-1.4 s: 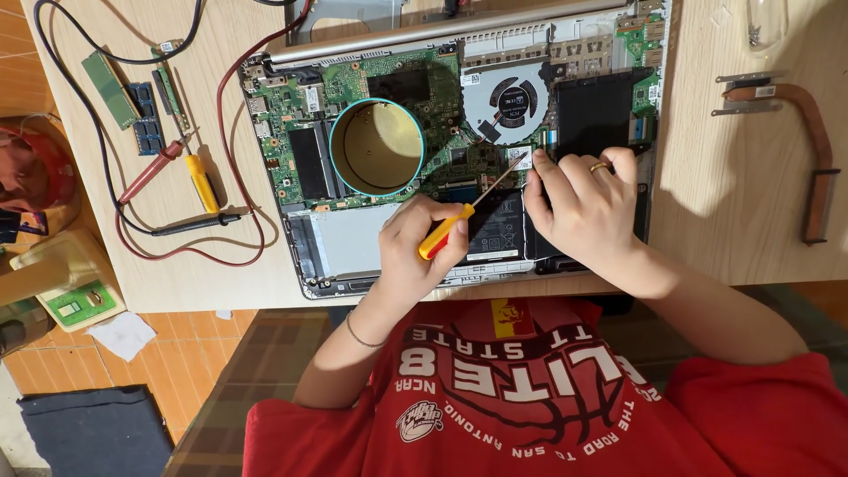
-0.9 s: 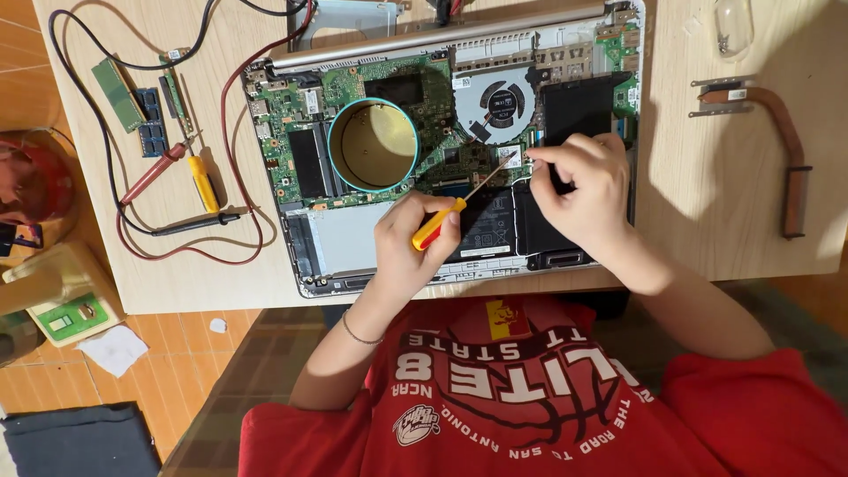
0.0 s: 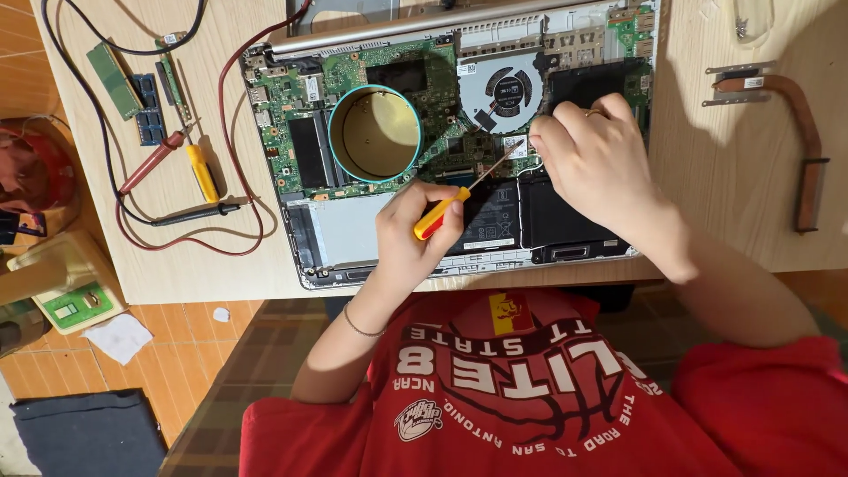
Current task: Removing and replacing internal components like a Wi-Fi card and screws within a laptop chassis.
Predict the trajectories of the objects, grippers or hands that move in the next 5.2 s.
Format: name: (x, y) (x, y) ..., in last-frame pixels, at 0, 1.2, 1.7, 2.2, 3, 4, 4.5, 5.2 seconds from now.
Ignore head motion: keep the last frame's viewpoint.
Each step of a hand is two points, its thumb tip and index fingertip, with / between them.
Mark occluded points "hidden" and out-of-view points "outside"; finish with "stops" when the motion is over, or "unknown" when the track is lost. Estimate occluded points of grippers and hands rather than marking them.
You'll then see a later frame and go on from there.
yellow and red screwdriver: (461, 196) (462, 194) (462, 194) (461, 192) (461, 189) (496, 174) (497, 174) hidden
left hand: (459, 203)/(449, 195) (458, 203)/(450, 193) (458, 202)/(450, 194) (457, 202)/(449, 192) (462, 204)/(452, 184) (505, 175)/(480, 177) (504, 173)/(477, 178) (548, 193)/(547, 190)
right hand: (534, 137)/(545, 137) (538, 164)/(534, 151) (537, 158)/(537, 150) (515, 188)/(517, 160) (517, 190)/(512, 158) (519, 192)/(511, 159) (520, 191)/(512, 159) (511, 215)/(517, 207)

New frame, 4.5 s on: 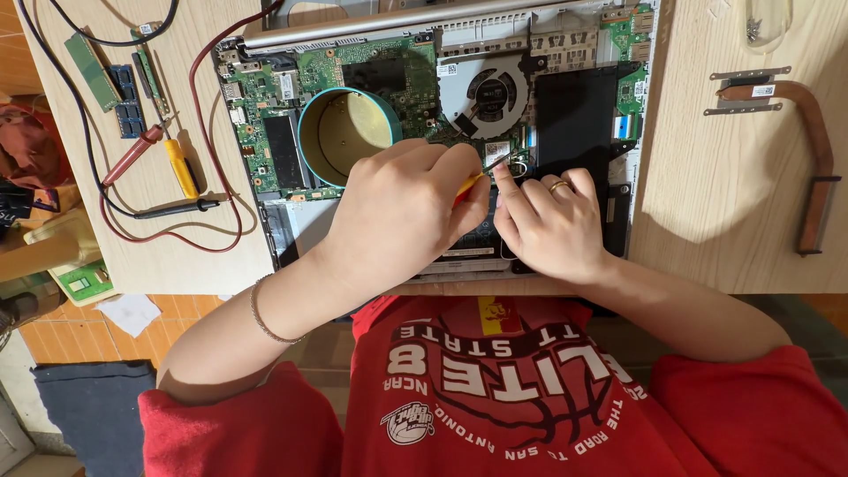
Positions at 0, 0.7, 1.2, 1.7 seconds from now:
left hand: (479, 182)/(450, 186) (528, 202)/(526, 200) (554, 172)/(532, 169) (539, 171)/(540, 154)
right hand: (506, 196)/(497, 163) (495, 220)/(501, 212) (493, 221)/(501, 212) unknown

